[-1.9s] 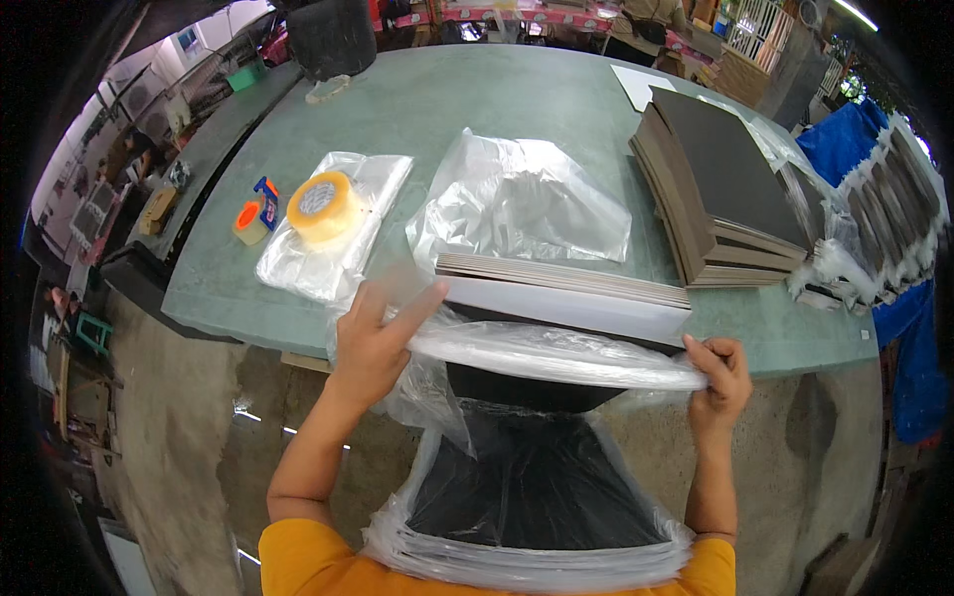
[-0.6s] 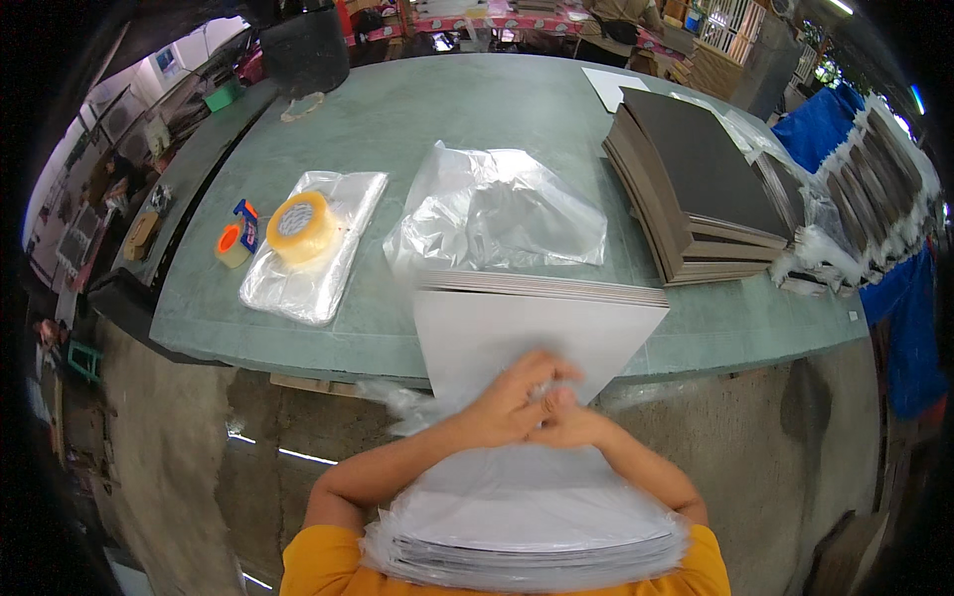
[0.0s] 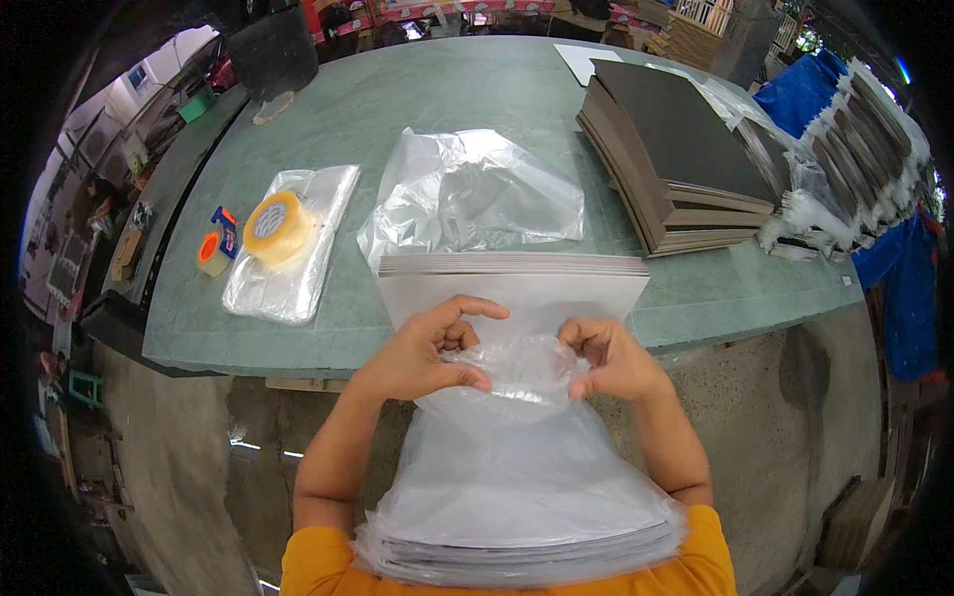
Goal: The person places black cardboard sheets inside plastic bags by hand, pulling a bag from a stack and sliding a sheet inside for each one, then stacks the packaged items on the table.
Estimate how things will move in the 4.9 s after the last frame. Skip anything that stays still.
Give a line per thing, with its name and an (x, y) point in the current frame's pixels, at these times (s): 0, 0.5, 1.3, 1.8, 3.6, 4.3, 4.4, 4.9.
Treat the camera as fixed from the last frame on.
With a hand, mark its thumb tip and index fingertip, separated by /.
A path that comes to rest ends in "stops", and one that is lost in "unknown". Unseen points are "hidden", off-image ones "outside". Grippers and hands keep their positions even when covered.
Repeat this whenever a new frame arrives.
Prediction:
black and white cardboard sheet: (514, 320) (514, 320) (514, 320) (514, 320) (499, 374) (518, 476) (515, 456) (515, 456)
clear plastic bag: (517, 368) (512, 365) (571, 362) (555, 388) (492, 358) (514, 488) (513, 505) (513, 505)
left hand: (489, 393)/(497, 319) (490, 348)/(496, 307) (521, 411)/(515, 409) (485, 348)/(489, 355) (363, 362)/(377, 340) (409, 416)/(414, 412) (395, 434)/(409, 433) (379, 408)/(384, 405)
right hand: (561, 386)/(547, 340) (556, 384)/(556, 371) (589, 342)/(581, 326) (607, 366)/(562, 362) (662, 356)/(656, 330) (593, 397)/(595, 396) (635, 399)/(627, 401) (629, 338)/(615, 337)

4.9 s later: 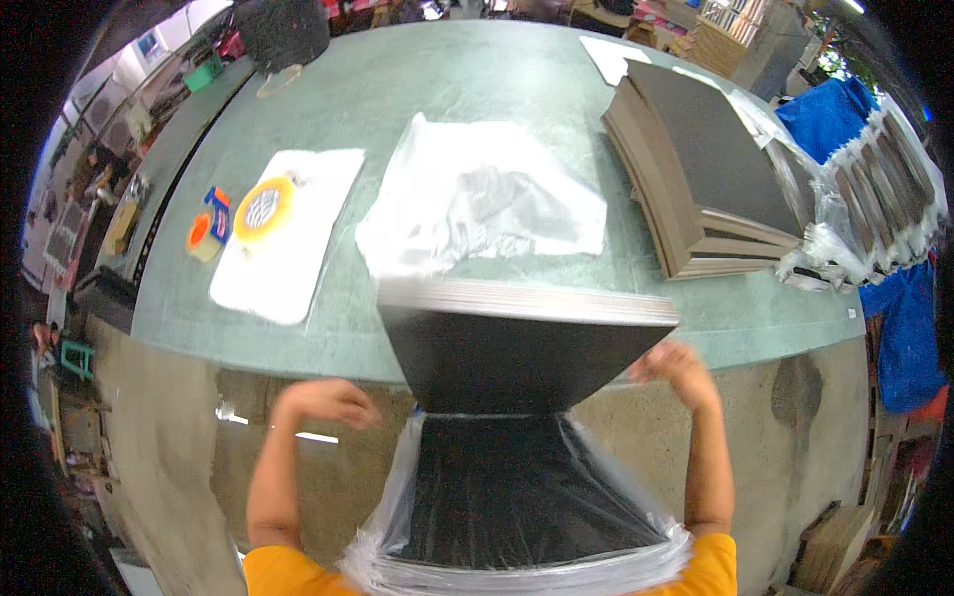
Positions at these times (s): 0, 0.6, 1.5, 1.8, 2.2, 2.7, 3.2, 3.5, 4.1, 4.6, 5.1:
bunch of clear plastic bags: (480, 197) (482, 187) (505, 121) (452, 103) (361, 372) (495, 390) (461, 378) (526, 378) (407, 381) (355, 369) (337, 344)
clear plastic bag: hidden hidden hidden hidden hidden hidden hidden hidden hidden (510, 425) (471, 426)
left hand: (373, 417)/(378, 411) (568, 202)/(555, 196) (486, 144)/(466, 107) (389, 89)/(378, 80) (413, 445)/(409, 427) (434, 355)/(439, 346) (533, 422)/(531, 359) (462, 400)/(469, 386) (523, 437)/(503, 432) (436, 416)/(431, 412) (380, 372)/(374, 353)
right hand: (643, 367)/(627, 362) (568, 173)/(551, 184) (695, 340)/(671, 330) (515, 508)/(477, 476) (541, 469)/(515, 420) (613, 405)/(556, 406) (553, 377)/(530, 380) (641, 354)/(620, 354) (588, 400)/(563, 401) (558, 431)/(550, 430) (559, 455)/(562, 445)

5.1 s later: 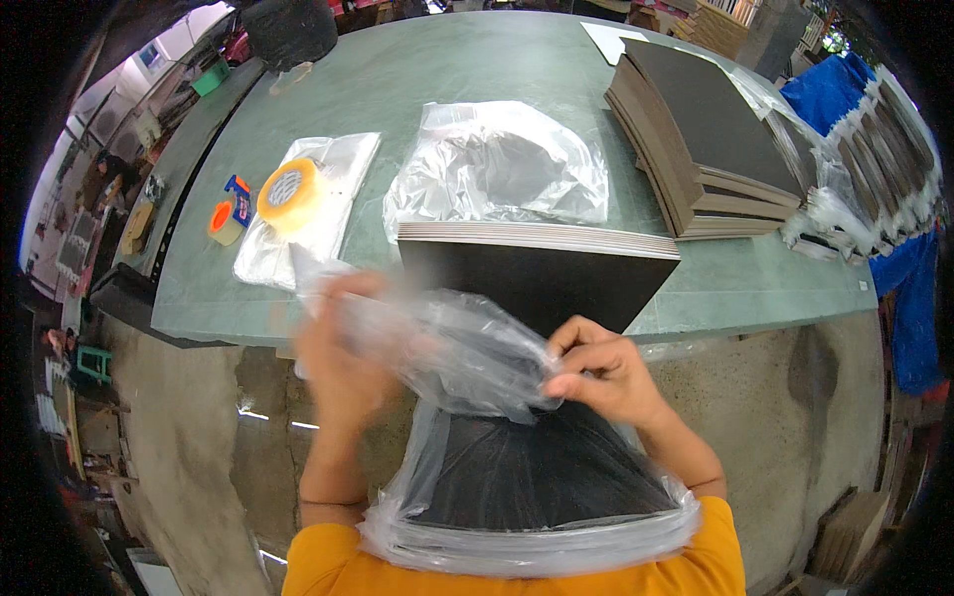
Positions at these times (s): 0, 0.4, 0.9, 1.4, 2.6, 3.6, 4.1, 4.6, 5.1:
black and white cardboard sheet: (529, 295) (529, 295) (529, 295) (494, 325) (524, 393) (521, 488) stops
bunch of clear plastic bags: (350, 305) (372, 334) (395, 349) (386, 380) (374, 429) (370, 312) (382, 345) (363, 339) (343, 348)
clear plastic bag: (477, 358) (568, 352) (545, 395) (487, 308) (531, 383) (522, 506) stops
clear plastic bag: hidden hidden hidden hidden hidden (499, 355) (547, 330) (527, 352) (498, 308)
left hand: (390, 317)/(385, 302) (523, 372)/(526, 362) (444, 444)/(438, 437) (341, 288)/(343, 234) (462, 404)/(452, 383) (474, 282)/(492, 270) (535, 358)/(527, 352) (512, 328)/(479, 327) (353, 273)/(343, 265)
right hand: (564, 386)/(567, 380) (585, 380)/(558, 368) (609, 427)/(612, 409) (665, 321)/(648, 271) (584, 421)/(580, 422) (526, 399)/(516, 381) (586, 323)/(586, 296) (560, 366)/(562, 362) (609, 360)/(602, 366)

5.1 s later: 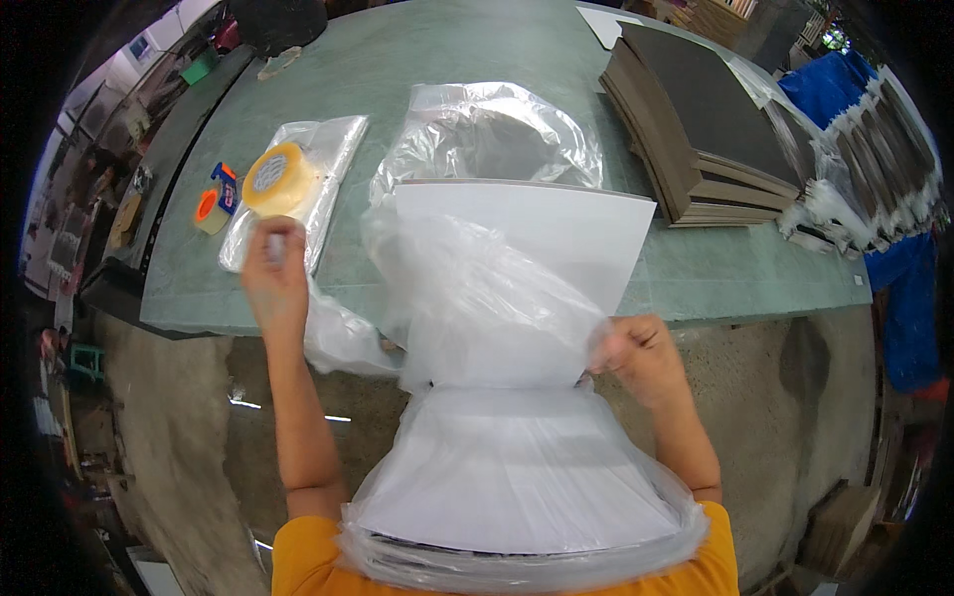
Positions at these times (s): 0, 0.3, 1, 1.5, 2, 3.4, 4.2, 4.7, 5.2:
black and white cardboard sheet: (514, 276) (514, 276) (514, 276) (501, 296) (518, 363) (516, 484) (518, 475) stops
bunch of clear plastic bags: (335, 331) (369, 309) (373, 328) (367, 332) (367, 406) (407, 371) (495, 320) (495, 298) (324, 372)
clear plastic bag: (499, 291) (602, 358) (551, 361) (490, 229) (525, 355) (518, 501) (517, 492) stops
left hand: (347, 252)/(337, 244) (550, 390)/(538, 366) (447, 421)/(432, 407) (349, 222)/(370, 171) (387, 373)/(401, 365) (519, 376)/(507, 372) (467, 282)/(454, 238) (570, 370)/(578, 301) (297, 316)/(291, 307)
right hand: (613, 348)/(606, 354) (608, 349)/(606, 288) (593, 410)/(600, 375) (662, 249)/(644, 194) (618, 378)/(609, 362) (525, 421)/(519, 396) (580, 368)/(573, 355) (587, 335)/(575, 333) (679, 321)/(671, 319)

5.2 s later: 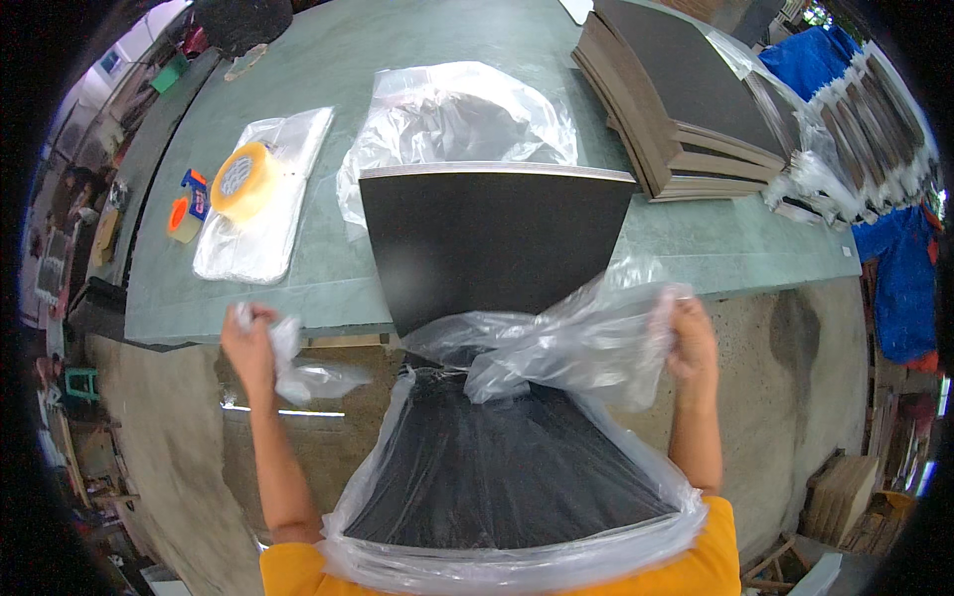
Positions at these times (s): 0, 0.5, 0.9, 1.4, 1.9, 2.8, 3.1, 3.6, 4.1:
black and white cardboard sheet: (492, 261) (492, 261) (492, 261) (492, 261) (492, 261) (484, 284) (488, 304) (512, 439) (516, 461)
bunch of clear plastic bags: (306, 372) (321, 314) (375, 348) (357, 358) (385, 412) (341, 340) (333, 316) (375, 411) (338, 376)
clear plastic bag: (566, 343) (546, 335) (510, 302) (542, 350) (499, 388) (485, 228) (481, 252) (512, 462) (518, 479)
left hand: (274, 317)/(268, 308) (348, 263)/(345, 267) (401, 274)/(392, 275) (518, 343)/(513, 342) (433, 451)/(461, 436) (343, 240)/(382, 180) (347, 254)/(365, 209) (410, 374)/(410, 370) (471, 387)/(463, 381)
right hand: (668, 302)/(659, 300) (617, 314)/(605, 317) (628, 303)/(608, 329) (551, 364)/(538, 321) (564, 424)/(574, 408) (664, 239)/(641, 186) (676, 278)/(675, 259) (569, 359)/(571, 354) (527, 401)/(521, 386)

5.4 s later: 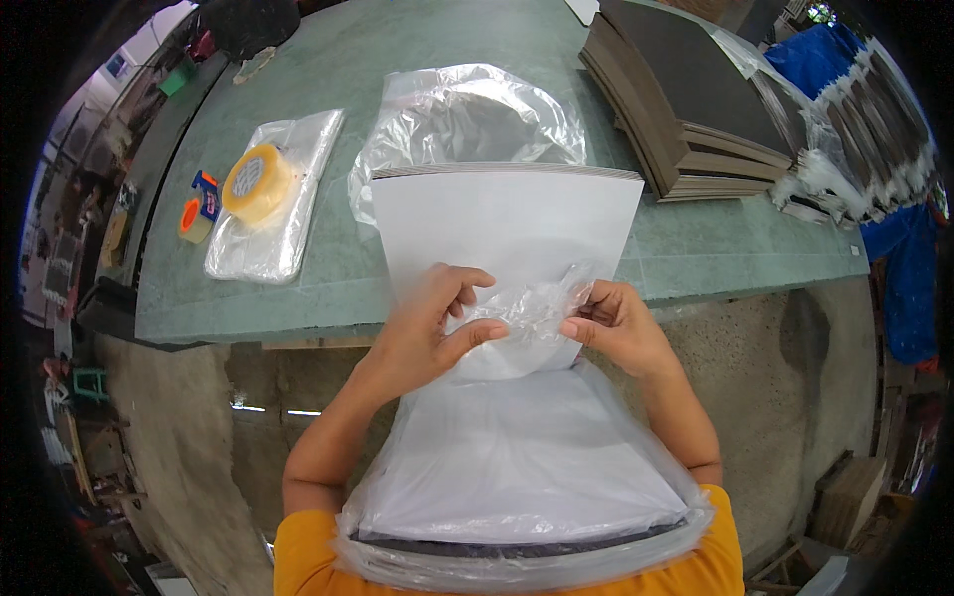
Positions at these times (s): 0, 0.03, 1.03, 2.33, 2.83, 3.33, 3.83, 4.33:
black and white cardboard sheet: (504, 253) (504, 253) (504, 253) (504, 253) (504, 253) (495, 282) (517, 356) (509, 453)
bunch of clear plastic bags: (499, 316) (504, 320) (418, 353) (396, 401) (356, 367) (347, 344) (360, 417) (365, 381)
clear plastic bag: (540, 305) (540, 310) (506, 327) (565, 410) (571, 319) (504, 235) (519, 351) (502, 465)
left hand: (496, 336)/(492, 281) (506, 343)/(502, 284) (415, 293)/(406, 293) (431, 383)/(459, 385) (423, 384)/(413, 368) (347, 237)/(364, 197) (397, 370)/(408, 353) (442, 420)/(449, 415)
right hand: (563, 335)/(559, 314) (563, 336)/(559, 317) (599, 310)/(587, 327) (565, 469)/(540, 450) (685, 249)/(681, 219) (675, 253)/(661, 216) (604, 360)/(596, 349) (597, 482)/(548, 469)

